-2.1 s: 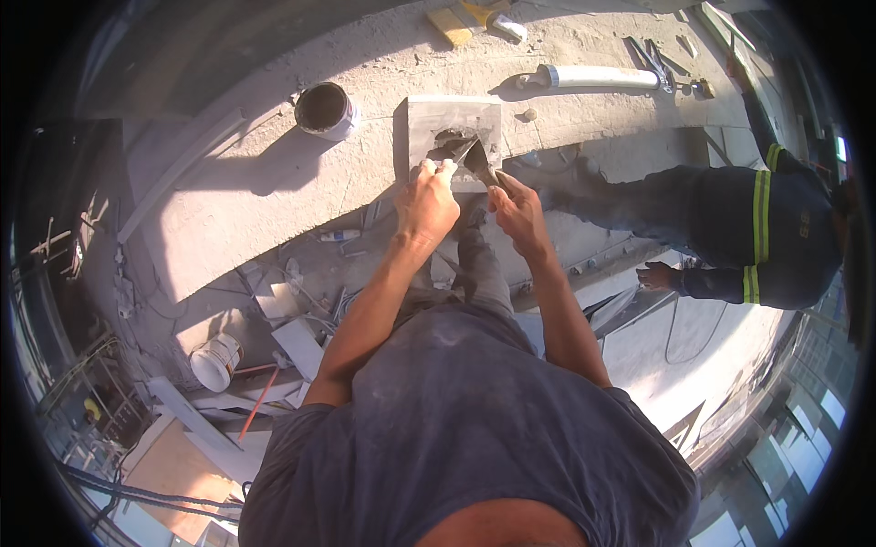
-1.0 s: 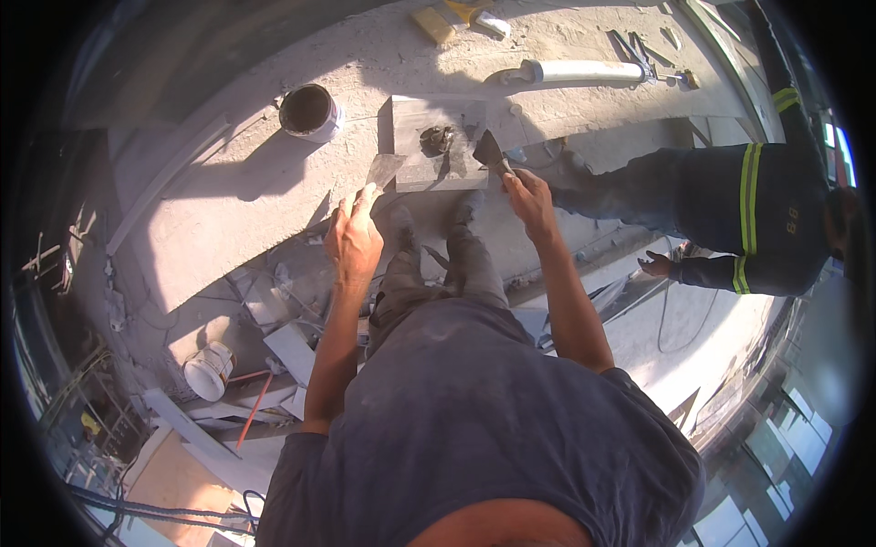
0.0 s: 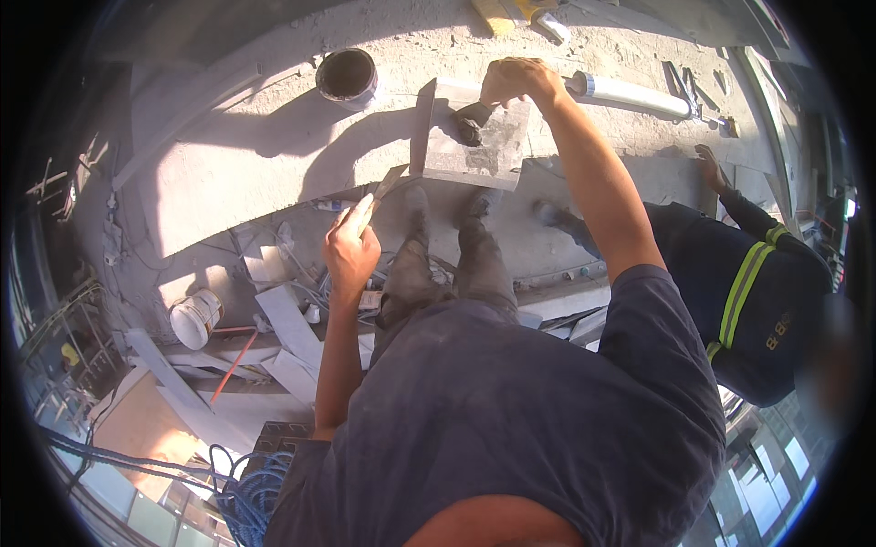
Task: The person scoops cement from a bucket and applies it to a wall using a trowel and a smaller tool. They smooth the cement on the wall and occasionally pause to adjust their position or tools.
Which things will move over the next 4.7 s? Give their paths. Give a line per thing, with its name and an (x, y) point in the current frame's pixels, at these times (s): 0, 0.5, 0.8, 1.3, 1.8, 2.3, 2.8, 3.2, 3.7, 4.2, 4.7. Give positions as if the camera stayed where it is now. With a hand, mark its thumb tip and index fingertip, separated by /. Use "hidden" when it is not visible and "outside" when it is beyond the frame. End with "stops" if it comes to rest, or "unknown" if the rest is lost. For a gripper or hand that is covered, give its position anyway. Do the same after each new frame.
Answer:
putty knife with pale handle: (383, 187) (369, 179) (363, 185) (374, 180) (352, 189) (362, 183) (361, 179) (367, 158) (372, 178) (350, 181) (344, 199)
putty knife with dark handle: (480, 111) (501, 134) (500, 171) (495, 144) (511, 146) (461, 106) (494, 149) (485, 172) (491, 148) (513, 161) (455, 107)
left hand: (363, 223)/(368, 199) (354, 213)/(357, 194) (345, 217)/(347, 197) (351, 215)/(352, 210) (343, 216)/(341, 194) (352, 212)/(349, 189) (354, 208)/(349, 184) (356, 186)/(351, 169) (361, 202)/(357, 194) (341, 207)/(339, 199) (338, 222)/(330, 211)
right hand: (494, 97)/(501, 98) (515, 158)/(498, 137) (509, 186)/(507, 172) (510, 161)/(498, 143) (527, 153)/(522, 156) (463, 100)/(458, 88) (512, 163)/(498, 146) (499, 163)/(491, 160) (509, 162)/(501, 144) (528, 167)/(529, 172) (450, 97)/(444, 88)

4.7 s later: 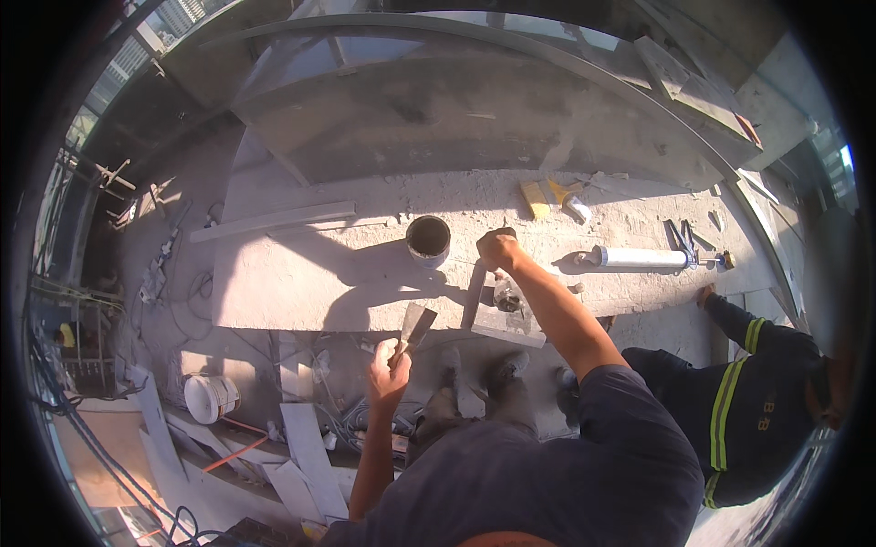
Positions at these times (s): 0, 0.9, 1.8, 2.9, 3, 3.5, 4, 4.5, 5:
putty knife with pale handle: (411, 334) (449, 308) (422, 324) (437, 315) (448, 309) (563, 242) (513, 293) (415, 319) (424, 315)
putty knife with dark handle: (501, 278) (526, 336) (545, 321) (541, 312) (535, 323) (523, 330) (525, 336) (533, 328) (537, 317)
left hand: (402, 351)/(397, 341) (431, 327)/(429, 317) (410, 343)/(407, 334) (422, 335)/(419, 327) (430, 331)/(427, 322) (558, 250)/(548, 242) (491, 309)/(491, 296) (402, 342)/(403, 329) (410, 337)/(410, 324)
right hand: (498, 270)/(494, 261) (533, 350)/(528, 345) (559, 325)/(556, 329) (545, 330)/(545, 312) (539, 337)/(540, 322) (531, 343)/(519, 346) (532, 346)/(518, 356) (539, 336)/(537, 321) (539, 329)/(543, 314)

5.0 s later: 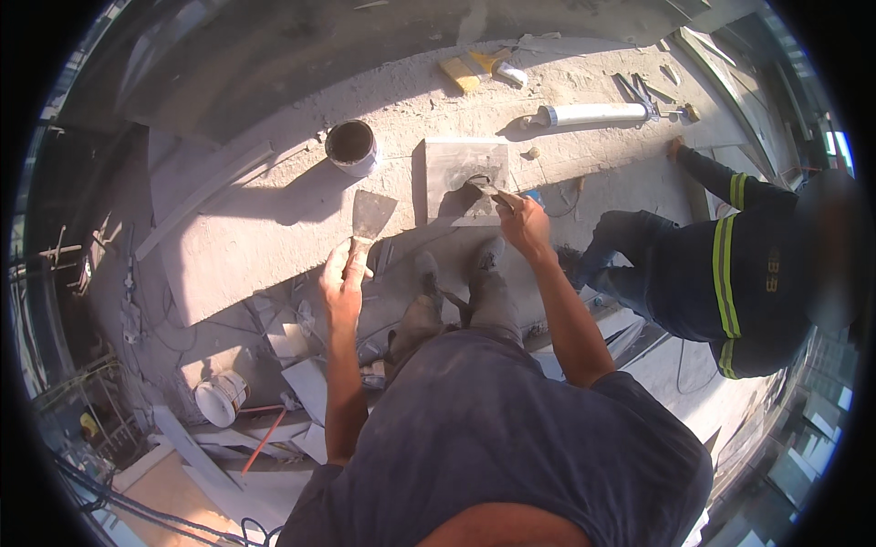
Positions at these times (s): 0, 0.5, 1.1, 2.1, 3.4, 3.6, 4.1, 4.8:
putty knife with pale handle: (368, 226) (380, 218) (362, 228) (394, 205) (363, 226) (361, 234) (379, 224) (459, 193)
putty knife with dark handle: (494, 193) (491, 199) (507, 190) (486, 205) (488, 176) (482, 176) (490, 188) (482, 198)
left hand: (360, 254)/(357, 241) (369, 248)/(366, 237) (357, 257)/(350, 243) (380, 235)/(377, 226) (356, 258)/(351, 245) (353, 263)/(347, 249) (373, 253)/(369, 242) (464, 221)/(464, 211)
right hand: (500, 205)/(501, 188) (494, 207)/(494, 197) (525, 185)/(523, 193) (499, 220)/(496, 200) (506, 185)/(502, 182) (506, 181)/(495, 172) (502, 201)/(495, 186) (493, 215)/(491, 198)

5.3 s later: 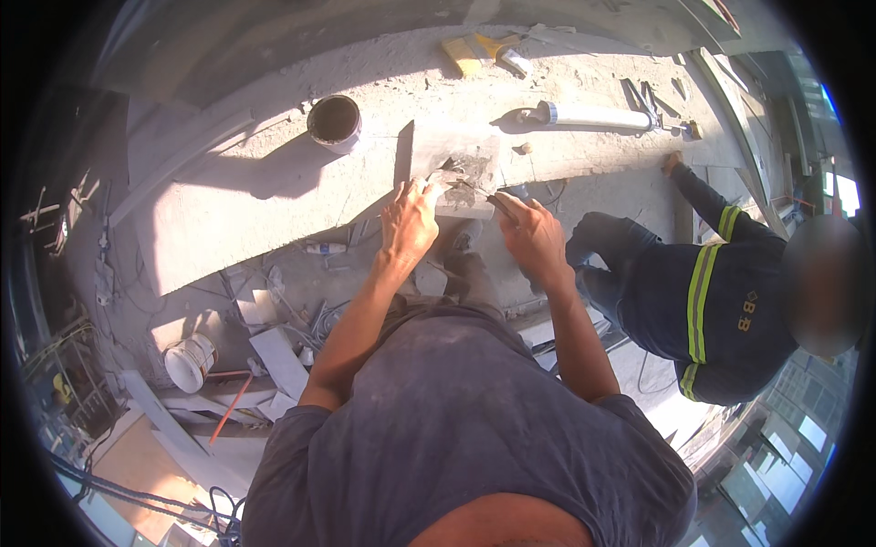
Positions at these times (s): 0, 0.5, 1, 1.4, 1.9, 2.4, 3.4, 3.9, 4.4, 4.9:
putty knife with pale handle: (441, 179) (419, 189) (401, 205) (417, 213) (418, 169) (437, 177) (346, 210) (339, 207) (363, 193) (368, 189)
putty knife with dark handle: (485, 194) (499, 167) (464, 161) (466, 192) (489, 167) (473, 182) (471, 158) (469, 169) (471, 210) (475, 174)
left hand: (424, 206)/(431, 189) (406, 224)/(408, 206) (394, 219)/(399, 217) (392, 227)/(394, 226) (399, 195)/(396, 183) (427, 201)/(429, 193) (339, 236)/(332, 228) (333, 231)/(327, 224) (351, 218)/(345, 212) (356, 215)/(351, 210)
right hand: (503, 216)/(500, 195) (509, 183)/(504, 185) (487, 168)/(477, 173) (488, 184)/(493, 180) (503, 186)/(501, 190) (482, 201)/(482, 204) (491, 167)/(482, 156) (492, 197)/(477, 179) (478, 220)/(477, 212) (492, 196)/(486, 177)

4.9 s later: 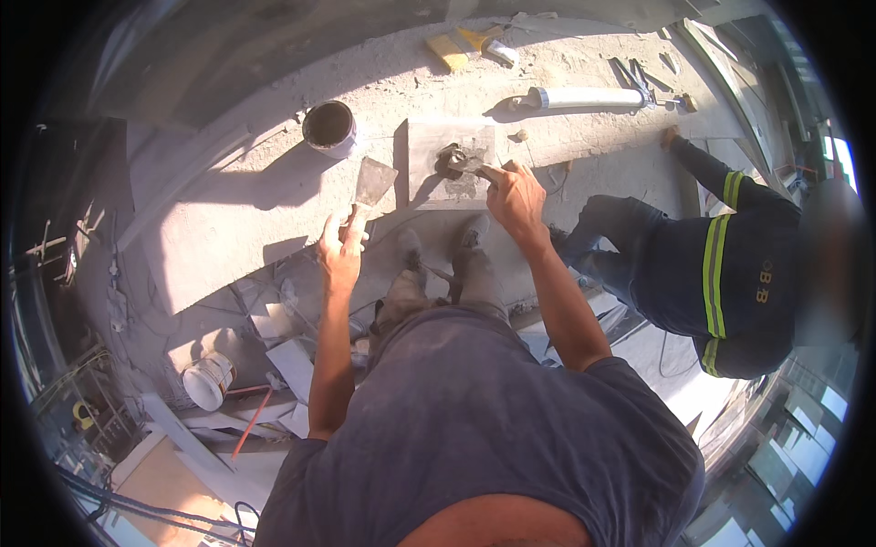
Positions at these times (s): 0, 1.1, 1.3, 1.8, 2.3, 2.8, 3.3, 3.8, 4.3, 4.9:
putty knife with pale handle: (370, 190) (351, 229) (358, 215) (375, 182) (352, 202) (375, 196) (363, 202) (374, 194) (336, 214) (359, 210)
putty knife with dark handle: (475, 167) (448, 155) (477, 153) (475, 160) (465, 200) (479, 170) (479, 196) (477, 160) (480, 143) (476, 169)
left hand: (360, 217)/(355, 212) (349, 261)/(343, 251) (352, 244)/(346, 235) (361, 209)/(356, 203) (341, 227)/(336, 219) (359, 222)/(355, 215) (353, 227)/(347, 222) (361, 219)/(356, 216) (332, 241)/(327, 234) (351, 234)/(348, 227)
right hand: (494, 187)/(486, 168) (447, 143)/(441, 138) (498, 159)/(479, 156) (493, 188)/(479, 170) (472, 213)/(469, 204) (496, 191)/(482, 172) (490, 205)/(485, 199) (495, 185)/(484, 168) (491, 137)/(495, 138) (504, 177)/(485, 165)

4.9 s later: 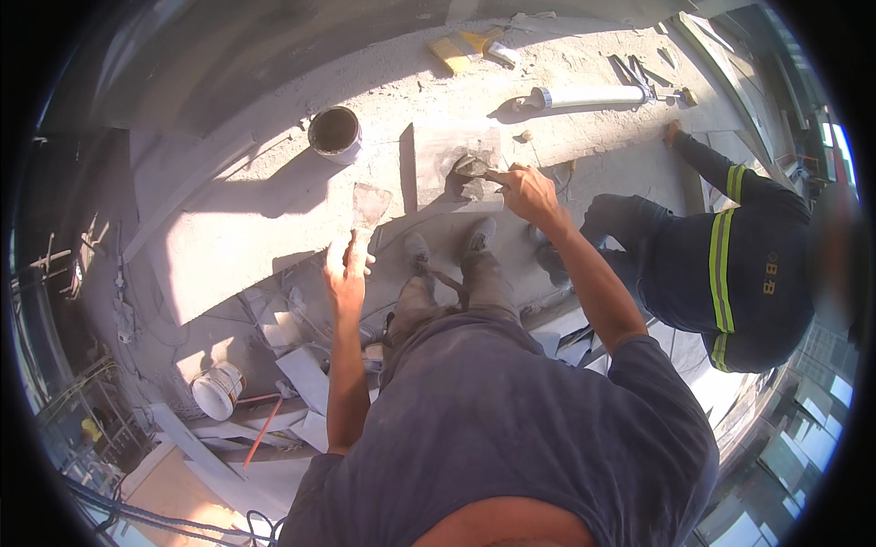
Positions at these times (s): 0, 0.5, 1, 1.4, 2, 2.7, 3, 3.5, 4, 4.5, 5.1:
putty knife with pale handle: (367, 215) (380, 196) (370, 199) (372, 211) (356, 215) (359, 219) (366, 222) (385, 189) (392, 202) (385, 203) (392, 194)
putty knife with dark handle: (482, 171) (474, 172) (481, 175) (475, 162) (477, 164) (489, 142) (455, 159) (477, 180) (463, 187) (472, 170) (479, 177)
left hand: (360, 239)/(356, 232) (366, 224)/(362, 217) (360, 227)/(356, 220) (361, 237)/(356, 230) (352, 239)/(349, 232) (356, 246)/(351, 240) (363, 251)/(356, 244) (371, 220)/(365, 214) (379, 228)/(373, 221) (371, 227)/(369, 222) (377, 221)/(373, 216)
right hand: (510, 178)/(492, 167) (495, 191)/(484, 175) (498, 198)/(488, 176) (500, 174)/(480, 158) (499, 176)/(490, 162) (505, 133)/(512, 133) (460, 145)/(452, 143) (500, 198)/(485, 181) (471, 205)/(465, 195) (504, 181)/(483, 163) (486, 200)/(486, 187)

